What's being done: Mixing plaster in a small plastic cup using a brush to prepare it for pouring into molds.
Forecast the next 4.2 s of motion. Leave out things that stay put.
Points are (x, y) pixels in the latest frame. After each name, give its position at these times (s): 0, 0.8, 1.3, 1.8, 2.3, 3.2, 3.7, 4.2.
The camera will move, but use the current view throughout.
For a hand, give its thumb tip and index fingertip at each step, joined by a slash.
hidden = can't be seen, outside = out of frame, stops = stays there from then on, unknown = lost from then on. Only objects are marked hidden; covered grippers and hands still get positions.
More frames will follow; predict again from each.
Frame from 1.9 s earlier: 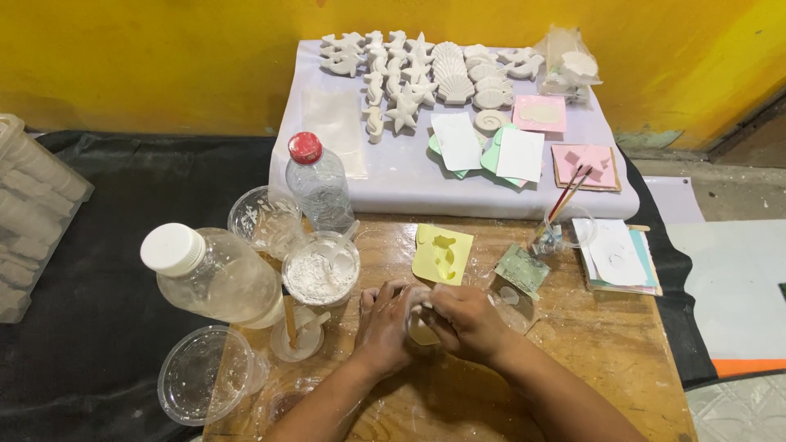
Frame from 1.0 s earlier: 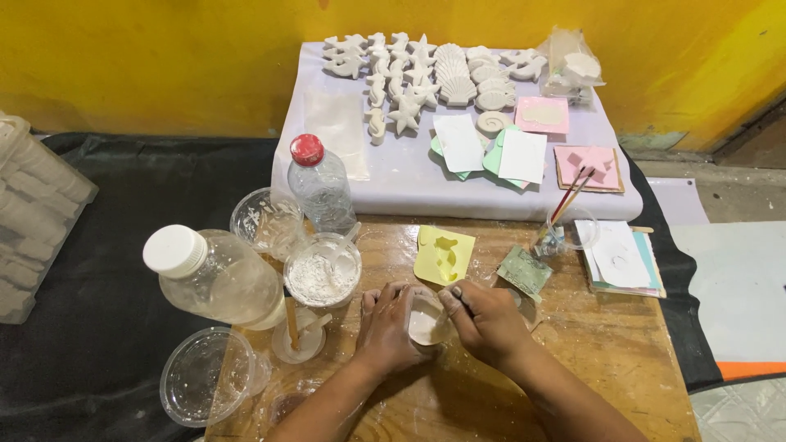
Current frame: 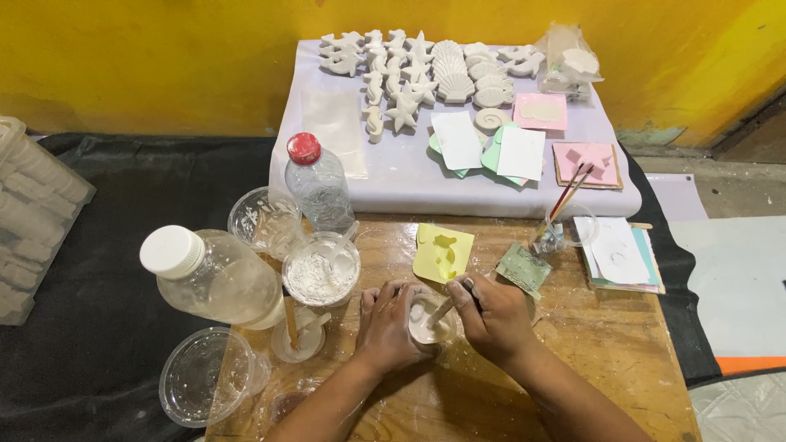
dark-handled mixing brush: (450, 303) (441, 305) (443, 309) (441, 307) (431, 303) (438, 314) (429, 305) (443, 311)
left hand: (444, 350)/(420, 291) (438, 360)/(411, 286) (439, 346)/(419, 290) (434, 346)/(423, 293) (447, 354)/(419, 293) (438, 351)/(421, 294) (444, 343)/(422, 298) (436, 334)/(425, 294)
right hand: (454, 288)/(458, 304) (445, 305)/(443, 294) (445, 310)/(437, 308) (440, 311)/(435, 314) (431, 304)/(429, 298) (443, 317)/(435, 309) (422, 311)/(425, 316) (444, 313)/(439, 304)

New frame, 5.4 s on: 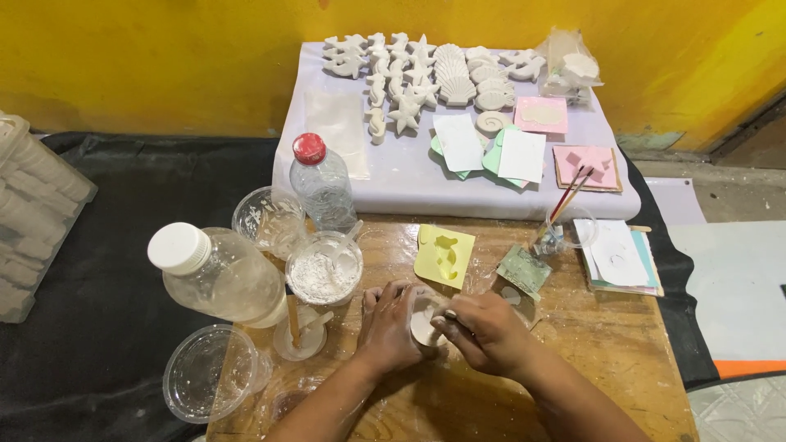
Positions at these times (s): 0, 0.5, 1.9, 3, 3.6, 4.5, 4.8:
left hand: (443, 356)/(417, 287) (441, 356)/(426, 293) (440, 348)/(425, 293) (446, 352)/(428, 300) (438, 347)/(425, 294) stops
right hand: (438, 324)/(436, 331) (445, 309)/(444, 303) (434, 320)/(427, 319) (462, 308)/(453, 310) (448, 317)/(438, 308) (437, 322)/(432, 327) (451, 320)/(442, 318)

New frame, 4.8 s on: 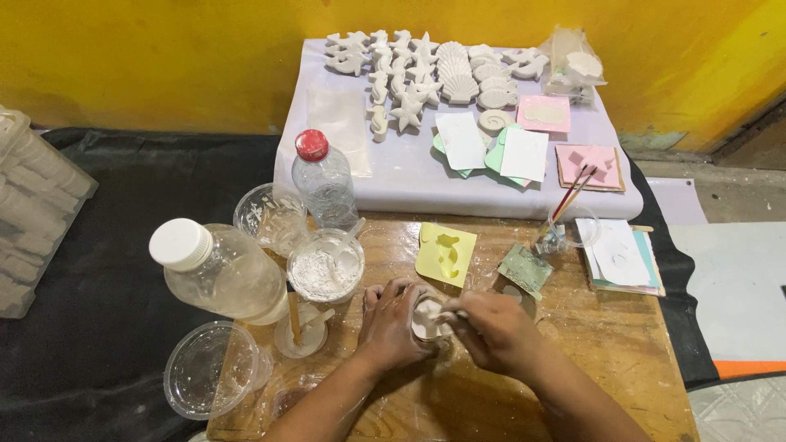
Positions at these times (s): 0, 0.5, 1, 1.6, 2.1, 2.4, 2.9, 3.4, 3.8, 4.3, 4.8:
dark-handled mixing brush: (447, 316) (441, 301) (458, 315) (447, 308) (441, 310) (442, 307) (449, 303) (453, 314) (437, 305) (449, 309) (444, 314)
left hand: (444, 352)/(423, 290) (448, 348)/(426, 296) (446, 353)/(419, 283) (446, 355)/(415, 283) (446, 346)/(425, 289) (442, 343)/(428, 292) (449, 353)/(422, 286) (443, 351)/(424, 292) (438, 343)/(423, 291) (436, 352)/(420, 286) (425, 345)/(421, 286)
right hand: (453, 319)/(443, 316) (432, 305)/(427, 299) (455, 315)/(448, 314) (452, 314)/(444, 304) (441, 310)/(433, 308) (442, 315)/(439, 314) (451, 309)/(448, 303) (450, 314)/(443, 317) (435, 311)/(430, 303) (446, 312)/(449, 310) (441, 319)/(433, 314)

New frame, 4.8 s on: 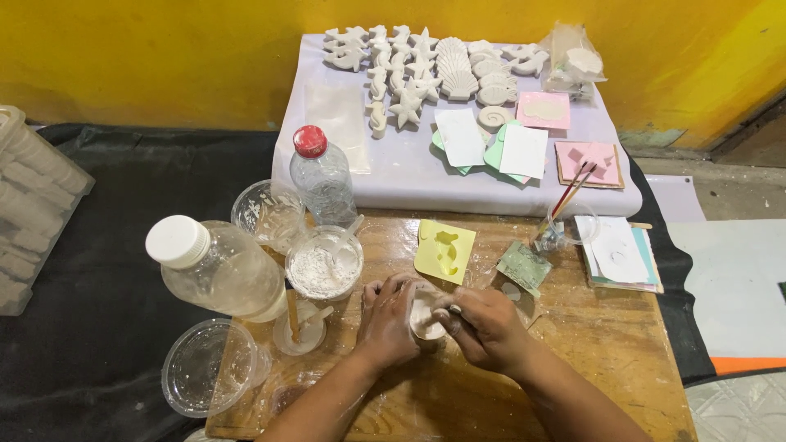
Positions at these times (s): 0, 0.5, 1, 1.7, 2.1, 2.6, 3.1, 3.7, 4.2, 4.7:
dark-handled mixing brush: (443, 312) (454, 304) (435, 300) (454, 304) (432, 300) (451, 304) (445, 298) (444, 304) (432, 299) (453, 304)
left hand: (424, 342)/(420, 284) (443, 348)/(420, 285) (423, 334)/(422, 286) (448, 346)/(423, 289) (439, 341)/(428, 288) (443, 350)/(423, 289) (436, 341)/(420, 284) (439, 333)/(417, 281) (436, 337)/(422, 284) (442, 344)/(420, 287)
right hand: (440, 316)/(432, 311) (461, 306)/(453, 302) (431, 304)/(422, 299) (457, 308)/(455, 299) (431, 304)/(426, 296) (453, 307)/(448, 300) (446, 301)/(445, 300) (444, 310)/(441, 305) (433, 299)/(430, 292) (457, 301)/(451, 297)

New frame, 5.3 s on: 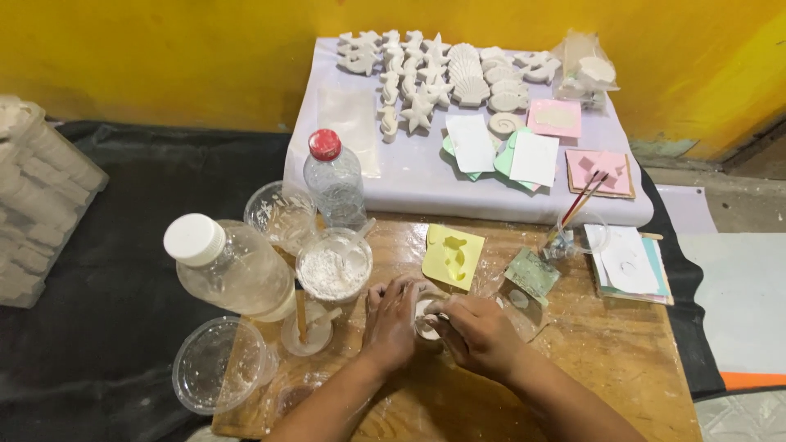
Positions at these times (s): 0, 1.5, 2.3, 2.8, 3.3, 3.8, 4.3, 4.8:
dark-handled mixing brush: (437, 316) (458, 301) (449, 309) (442, 303) (454, 308) (443, 302) (458, 302) (452, 303)
left hand: (410, 313)/(431, 289) (444, 338)/(431, 290) (447, 343)/(427, 284) (441, 341)/(429, 287) (444, 341)/(432, 288) (442, 334)/(426, 285) (444, 339)/(428, 286) (441, 341)/(428, 287)
right hand: (436, 323)/(428, 315) (457, 307)/(455, 307) (441, 314)/(438, 319) (439, 307)/(433, 298) (451, 316)/(445, 312) (443, 307)/(432, 302) (457, 308)/(454, 300) (455, 309)/(445, 301)

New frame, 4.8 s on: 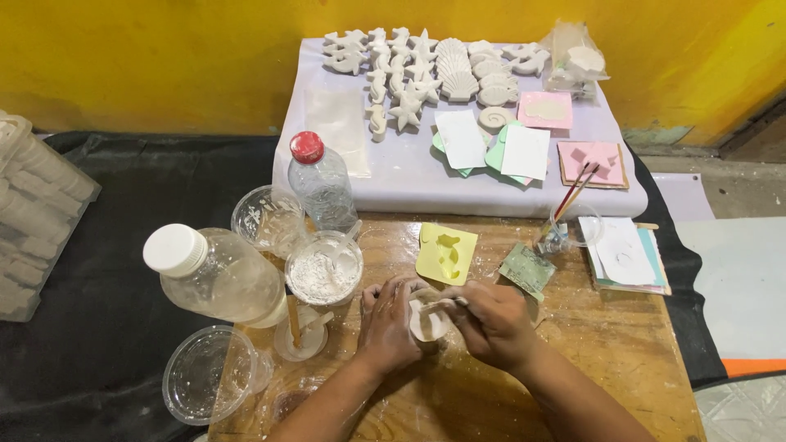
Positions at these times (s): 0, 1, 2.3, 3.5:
small clear plastic cup of plaster mix: (429, 314) (423, 309) (414, 297) (408, 289)
dark-handled mixing brush: (443, 303) (454, 293) (456, 282) (461, 290)
yellow silicone mold: (446, 254) (446, 254) (446, 254) (448, 303)
left hand: (437, 341)/(422, 287) (441, 337)/(417, 285) (435, 325)/(401, 268) (433, 306)/(392, 262)
right hand: (447, 309)/(437, 302) (453, 293)/(449, 295) (471, 272)/(462, 270) (459, 279)/(466, 300)

